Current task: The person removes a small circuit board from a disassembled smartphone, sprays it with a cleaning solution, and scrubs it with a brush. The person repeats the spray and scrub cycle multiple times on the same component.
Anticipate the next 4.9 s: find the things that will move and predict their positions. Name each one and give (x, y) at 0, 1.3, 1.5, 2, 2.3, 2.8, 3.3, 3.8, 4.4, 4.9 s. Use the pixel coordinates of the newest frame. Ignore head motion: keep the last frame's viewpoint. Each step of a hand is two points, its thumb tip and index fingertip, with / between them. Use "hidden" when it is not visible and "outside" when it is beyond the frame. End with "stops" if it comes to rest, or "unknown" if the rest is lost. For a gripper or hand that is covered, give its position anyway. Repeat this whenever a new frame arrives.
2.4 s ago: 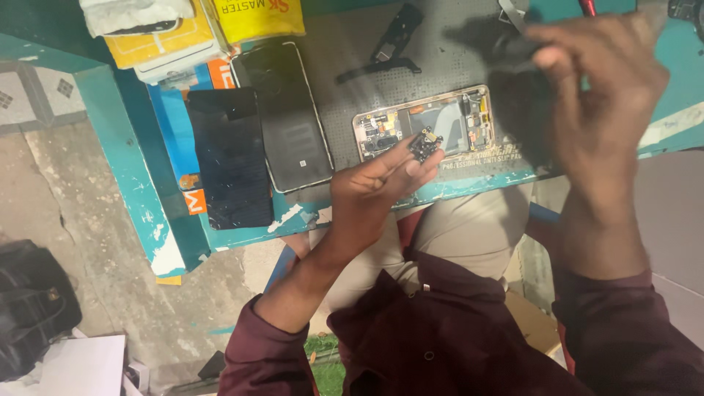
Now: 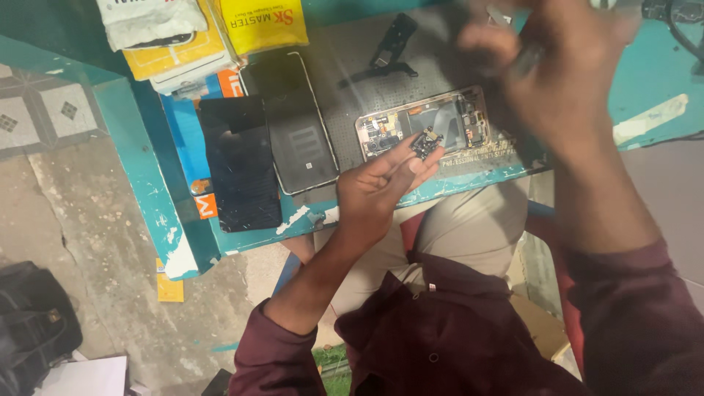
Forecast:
small circuit board: (426, 143) (433, 146) (434, 147) (428, 158) (430, 161) (435, 152) (436, 149) (432, 151) (435, 151) (429, 147)
green and black toothbrush: hidden (511, 80) (509, 81) (500, 93) (502, 93) (503, 87) (498, 76) (501, 85) (509, 81) (498, 93)
left hand: (415, 165)/(421, 136) (426, 167)/(429, 136) (425, 168)/(428, 136) (428, 171)/(431, 139) (431, 175)/(432, 144) (429, 173)/(431, 137) (431, 171)/(430, 140) (428, 174)/(428, 138) (429, 175)/(430, 142) (416, 169)/(424, 139)

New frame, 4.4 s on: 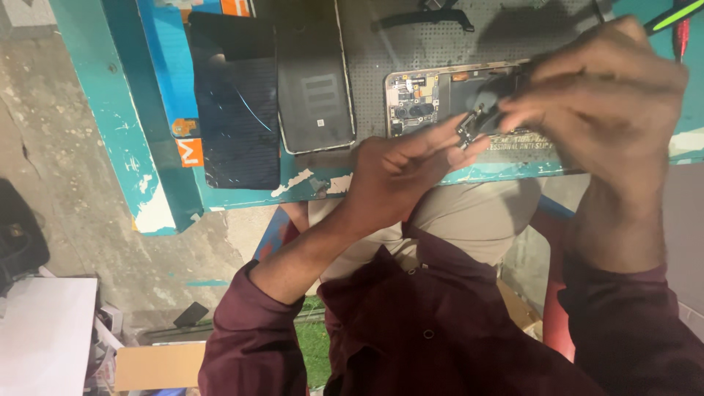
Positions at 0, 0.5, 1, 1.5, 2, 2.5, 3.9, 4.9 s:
small circuit board: (470, 130) (464, 125) (465, 124) (465, 119) (456, 104) (466, 119) (472, 137) (477, 142)
green and black toothbrush: (596, 55) (578, 69) (571, 76) (583, 67) (597, 86) (563, 124) (575, 155) (583, 167)
left hand: (456, 158)/(465, 116) (445, 150)/(460, 113) (444, 148)/(458, 113) (443, 148)/(456, 113) (425, 128)/(445, 93) (429, 135)/(457, 105) (435, 157)/(460, 128) (435, 156)/(456, 134)
right hand: (496, 125)/(500, 114) (483, 137)/(485, 133) (478, 137)/(479, 128) (472, 139)/(474, 127) (523, 108)/(538, 80) (494, 125)/(502, 92) (495, 141)/(506, 120) (510, 152)/(506, 126)

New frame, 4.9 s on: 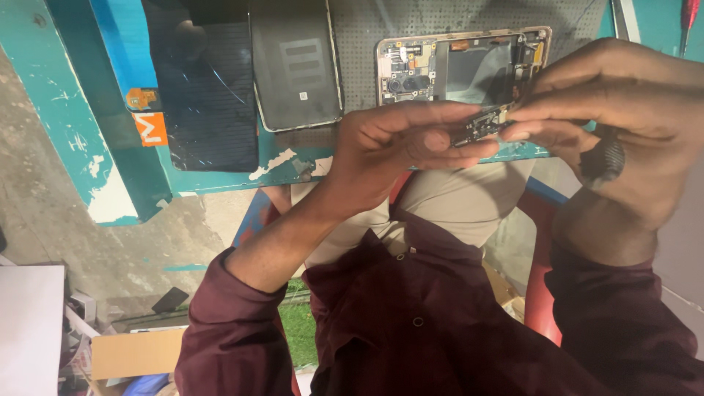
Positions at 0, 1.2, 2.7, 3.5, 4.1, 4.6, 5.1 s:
small circuit board: (484, 124) (480, 125) (490, 124) (494, 126) (500, 129) (488, 132) (493, 125)
green and black toothbrush: (603, 154) (598, 160) (600, 160) (569, 145) (555, 148) (565, 150) (589, 152)
left hand: (436, 140)/(461, 114) (426, 135)/(459, 121) (428, 130)/(463, 124) (453, 166)/(462, 147) (462, 177)/(472, 151) (456, 161)/(460, 144) (443, 147)/(452, 129)
right hand: (519, 135)/(518, 106) (528, 138)/(514, 108) (509, 137)/(522, 116) (505, 117)/(512, 108) (502, 117)/(507, 110) (507, 123)/(512, 116) (514, 131)/(531, 118)

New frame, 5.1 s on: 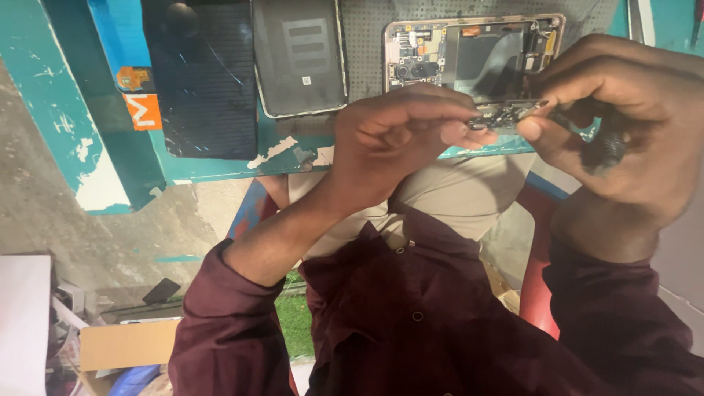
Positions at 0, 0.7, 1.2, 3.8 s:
small circuit board: (504, 114) (484, 116) (486, 106) (478, 88)
green and black toothbrush: (605, 143) (538, 194) (552, 180) (602, 40)
left hand: (452, 137)/(462, 118) (446, 128)/(460, 103) (445, 122)/(458, 97) (436, 109)/(458, 71)
right hand: (525, 122)/(542, 108) (492, 117)/(486, 119) (519, 107)/(513, 97) unknown

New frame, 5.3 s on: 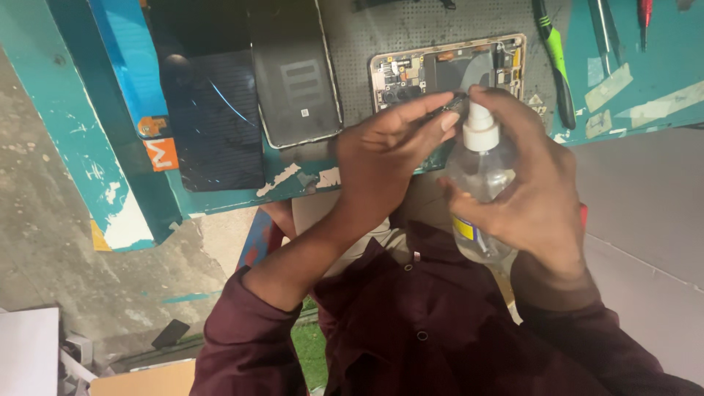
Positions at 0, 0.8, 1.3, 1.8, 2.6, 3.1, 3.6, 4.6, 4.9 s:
left hand: (444, 124)/(446, 95) (453, 126)/(450, 96) (451, 127)/(451, 97) (452, 127)/(450, 97) (446, 122)/(442, 91) (439, 118)/(438, 86) stops
right hand: (445, 184)/(478, 94) (441, 179)/(475, 106) (442, 180)/(476, 107) (442, 176)/(481, 108) (444, 189)/(490, 105) (440, 186)/(486, 109) (440, 185)/(486, 104) (574, 52)/outside outside

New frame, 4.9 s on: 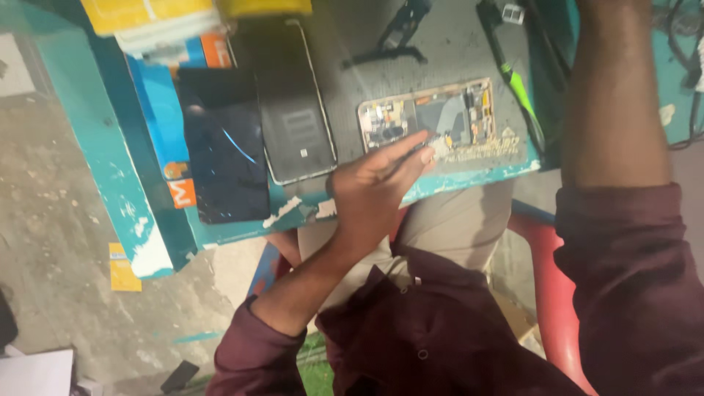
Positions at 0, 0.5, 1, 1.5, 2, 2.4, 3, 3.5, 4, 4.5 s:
small circuit board: (439, 145) (436, 146) (440, 146) (440, 147) (436, 151) (435, 150) (432, 156) (426, 157) (427, 157) (430, 164)
green and black toothbrush: (515, 82) (515, 82) (511, 91) (547, 132) (525, 147) (529, 122) (477, 100) (467, 105) (473, 107) (477, 109)
right hand: (537, 46)/outside (584, 19)/outside (517, 86)/(522, 71) (531, 139)/(534, 117) (470, 160)/(469, 138) (450, 151)/(454, 136) (468, 136)/(445, 139) (446, 157)/(442, 152) (451, 146)/(454, 139) (462, 152)/(461, 146)

